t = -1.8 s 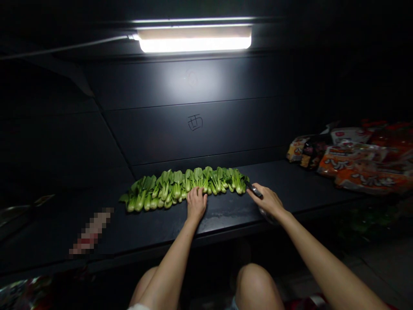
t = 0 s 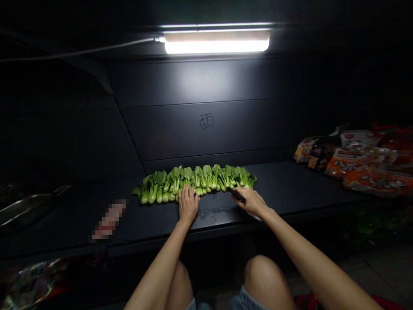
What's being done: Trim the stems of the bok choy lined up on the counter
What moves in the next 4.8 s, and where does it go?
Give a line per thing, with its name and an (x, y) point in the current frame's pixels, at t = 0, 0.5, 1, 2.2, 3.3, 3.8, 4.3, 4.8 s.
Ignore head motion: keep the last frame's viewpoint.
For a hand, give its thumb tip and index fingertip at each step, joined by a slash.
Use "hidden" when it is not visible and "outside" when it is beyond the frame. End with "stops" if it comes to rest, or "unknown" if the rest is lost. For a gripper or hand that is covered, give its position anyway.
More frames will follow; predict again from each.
clear spray bottle with black nozzle: (248, 206) (232, 205) (230, 206) (217, 207) (206, 208) (198, 210) (191, 211) (184, 212)
left hand: (196, 195)/(195, 188) (192, 201)/(189, 194) (190, 201)/(188, 195) (187, 200)/(186, 193) (167, 201)/(167, 194) (159, 204)/(158, 197) (158, 204)/(155, 197) (152, 205)/(152, 197)
right hand: (233, 196)/(233, 194) (217, 194)/(218, 192) (215, 196)/(216, 195) (202, 199)/(204, 196) (192, 201)/(196, 197) (184, 203)/(187, 198) (177, 206)/(181, 201) (168, 207)/(174, 202)

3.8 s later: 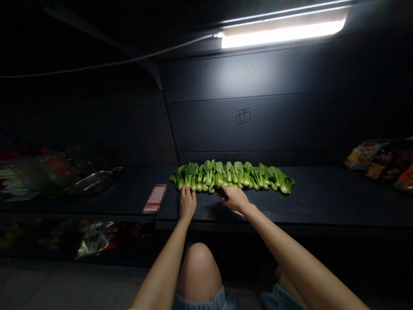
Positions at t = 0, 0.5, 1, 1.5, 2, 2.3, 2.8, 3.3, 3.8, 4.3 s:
clear spray bottle with black nozzle: (232, 202) (226, 202) (218, 202) (230, 201) (247, 201) (253, 202) (251, 201) (258, 201) (274, 203) (278, 204)
left hand: (193, 192)/(192, 186) (192, 192)/(190, 185) (188, 192)/(187, 185) (188, 192)/(188, 185) (189, 192)/(188, 185) (191, 192)/(191, 185) (214, 193)/(212, 185) unknown
right hand: (219, 194)/(220, 190) (212, 195)/(215, 192) (205, 195)/(208, 191) (216, 192)/(218, 190) (233, 191)/(234, 189) (237, 192)/(238, 189) (237, 191)/(238, 189) (243, 189)/(244, 189) (259, 191)/(259, 189) (262, 191)/(261, 187)

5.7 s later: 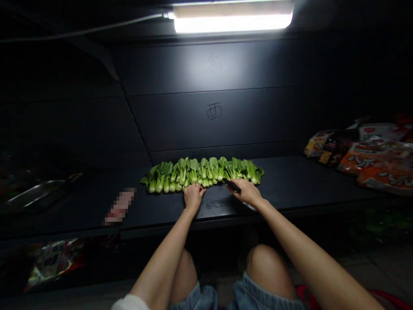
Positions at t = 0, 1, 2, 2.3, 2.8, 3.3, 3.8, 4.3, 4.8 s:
clear spray bottle with black nozzle: (243, 195) (259, 196) (276, 196) (281, 195) (281, 198) (260, 195) (252, 195) (239, 194) (233, 194)
right hand: (228, 187)/(229, 185) (245, 186)/(246, 183) (262, 188)/(261, 185) (264, 187)/(265, 185) (267, 191)/(267, 189) (247, 189)/(246, 186) (238, 191)/(239, 188) (226, 187)/(227, 185) (220, 189)/(221, 185)

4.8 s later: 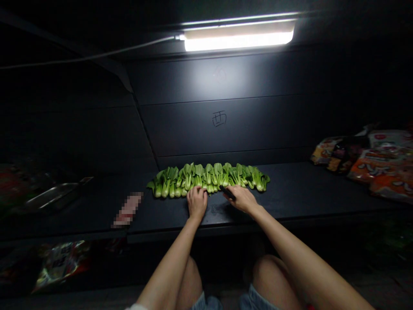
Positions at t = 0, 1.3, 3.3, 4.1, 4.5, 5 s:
clear spray bottle with black nozzle: (238, 201) (216, 204) (197, 201) (164, 201) (159, 202) (155, 205)
left hand: (205, 193)/(206, 190) (183, 194)/(182, 187) unknown
right hand: (225, 195)/(226, 191) (204, 198)/(207, 196) (194, 200)/(197, 180) (211, 193)/(211, 186) (203, 196)/(202, 186) (201, 197)/(200, 186)

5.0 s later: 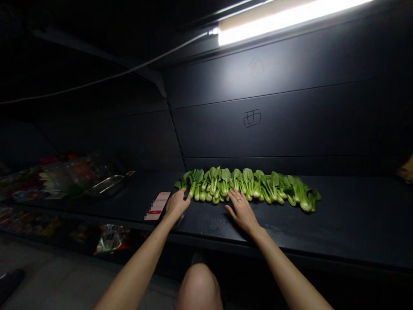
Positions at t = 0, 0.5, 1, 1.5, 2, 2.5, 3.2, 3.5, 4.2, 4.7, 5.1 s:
clear spray bottle with black nozzle: (180, 206) (179, 206) (177, 208) (180, 207) (183, 207) (187, 206) (200, 204) (209, 201) (227, 201) (231, 204) (238, 205)
left hand: (189, 193)/(187, 194) (186, 196)/(186, 196) (185, 194)/(184, 194) (189, 196)/(188, 195) (192, 195)/(191, 196) (196, 198)/(196, 195) (209, 198)/(209, 195) (217, 197)/(216, 194) (235, 196)/(234, 195) (240, 201)/(239, 198) (246, 203)/(246, 200)
right hand: (227, 205)/(226, 193) (227, 208)/(224, 196) (227, 208)/(224, 196) (229, 209)/(226, 197) (231, 208)/(228, 196) (234, 208)/(230, 196) (245, 202)/(243, 190) (251, 202)/(250, 190) (262, 200)/(263, 188) (265, 201)/(268, 188) (268, 201)/(271, 188)

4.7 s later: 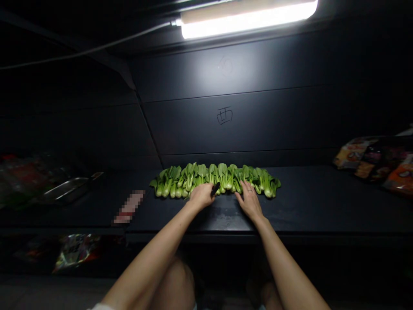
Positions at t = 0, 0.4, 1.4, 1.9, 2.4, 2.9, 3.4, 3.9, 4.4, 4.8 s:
clear spray bottle with black nozzle: (205, 198) (212, 198) (227, 198) (232, 197) (233, 198) (230, 199) (229, 200) (228, 202) stops
left hand: (213, 194)/(213, 191) (219, 195)/(219, 192) (235, 195)/(234, 193) (242, 194)/(241, 191) (245, 194)/(242, 192) (247, 188)/(243, 189) (247, 189)/(242, 187) (244, 188)/(241, 193) stops
right hand: (237, 192)/(239, 180) (239, 192)/(242, 180) (259, 192)/(266, 185) (262, 192)/(267, 185) (262, 191)/(266, 185) (260, 192)/(266, 185) stops

